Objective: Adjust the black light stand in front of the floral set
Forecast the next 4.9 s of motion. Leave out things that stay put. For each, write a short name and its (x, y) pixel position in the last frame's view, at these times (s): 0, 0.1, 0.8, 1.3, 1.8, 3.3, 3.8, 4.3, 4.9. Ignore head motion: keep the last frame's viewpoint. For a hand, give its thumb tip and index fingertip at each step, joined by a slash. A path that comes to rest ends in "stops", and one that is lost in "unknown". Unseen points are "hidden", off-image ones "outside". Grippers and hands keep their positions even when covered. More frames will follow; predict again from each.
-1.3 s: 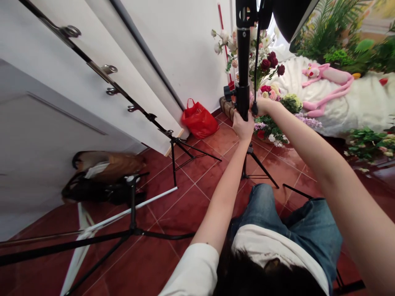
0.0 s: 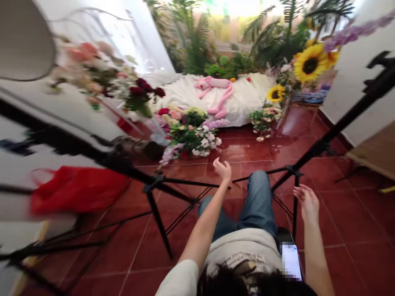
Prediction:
black light stand with LED video light: (318, 148) (318, 148) (333, 130) (340, 126) (337, 128) (332, 134) (330, 136) (334, 132) (333, 132)
left hand: (225, 162)/(219, 157) (251, 149)/(246, 145) (343, 135)/(333, 139) (337, 128)/(333, 139) (339, 131)/(335, 139) (332, 121)/(338, 135) (329, 121)/(337, 132) (329, 124)/(335, 136) (331, 121)/(337, 137)
right hand: (301, 189)/(301, 186) (308, 192)/(308, 190) (330, 179)/(322, 181) (334, 151)/(335, 159) (332, 148)/(335, 151) unknown

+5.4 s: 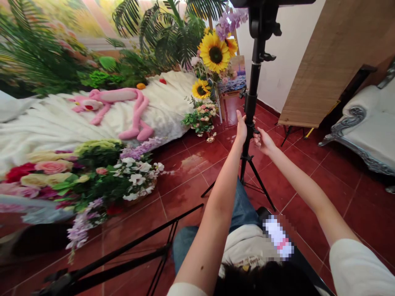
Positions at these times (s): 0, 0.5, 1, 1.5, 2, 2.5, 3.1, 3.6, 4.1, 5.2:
black light stand with LED video light: (250, 115) (251, 115) (253, 114) (257, 112) outside stops
left hand: (239, 108)/(253, 119) (239, 108)/(254, 118) (237, 109)/(254, 118) (245, 121)/(249, 122) (180, 204)/(186, 203) outside outside outside outside outside
right hand: (256, 123)/(257, 137) (252, 132)/(258, 135) (253, 130)/(260, 135) (255, 127)/(255, 138) (236, 138)/(235, 155) (104, 223)/(112, 225) outside outside unknown

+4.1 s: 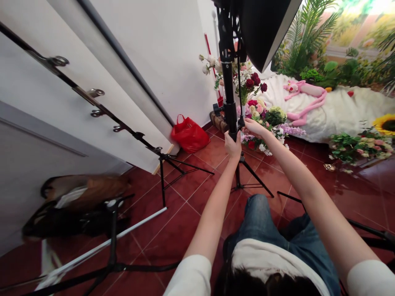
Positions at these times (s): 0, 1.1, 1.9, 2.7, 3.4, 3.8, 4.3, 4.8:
black light stand with softbox: (231, 122) (230, 122) (227, 117) (229, 114) stops

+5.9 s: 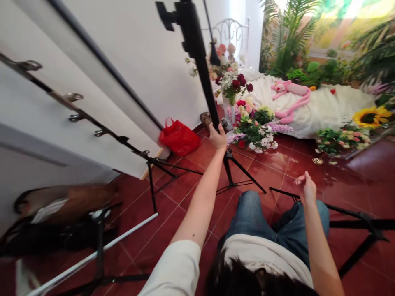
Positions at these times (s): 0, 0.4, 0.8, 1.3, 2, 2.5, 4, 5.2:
black light stand with softbox: (212, 109) (234, 135) (255, 160) stops
black light stand with LED video light: (370, 224) (370, 224) (370, 224) outside outside outside outside outside
right hand: (305, 171)/(301, 180) (363, 229)/(352, 236) outside outside outside outside unknown

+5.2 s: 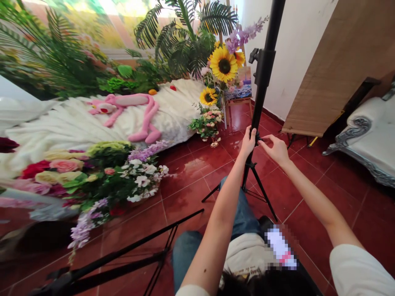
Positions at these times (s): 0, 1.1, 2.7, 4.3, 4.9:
black light stand with LED video light: (256, 118) (256, 120) (257, 121) (129, 286) (129, 286)
right hand: (259, 142)/(261, 141) (264, 134)/(260, 147) (260, 135)/(263, 147) (49, 271)/(97, 254) unknown

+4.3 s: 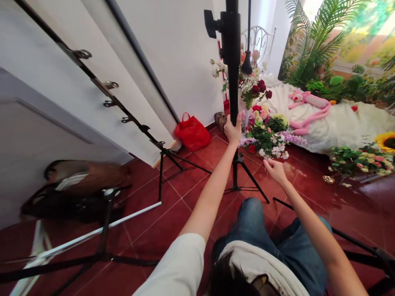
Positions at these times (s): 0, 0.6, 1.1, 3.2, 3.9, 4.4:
black light stand with softbox: (234, 107) (232, 106) (232, 108) (235, 111) (232, 117) (233, 119)
left hand: (240, 114)/(237, 117) (238, 113)/(237, 118) (239, 114)/(237, 119) (246, 120)/(240, 120) (237, 129)/(235, 125) (241, 126)/(237, 123)

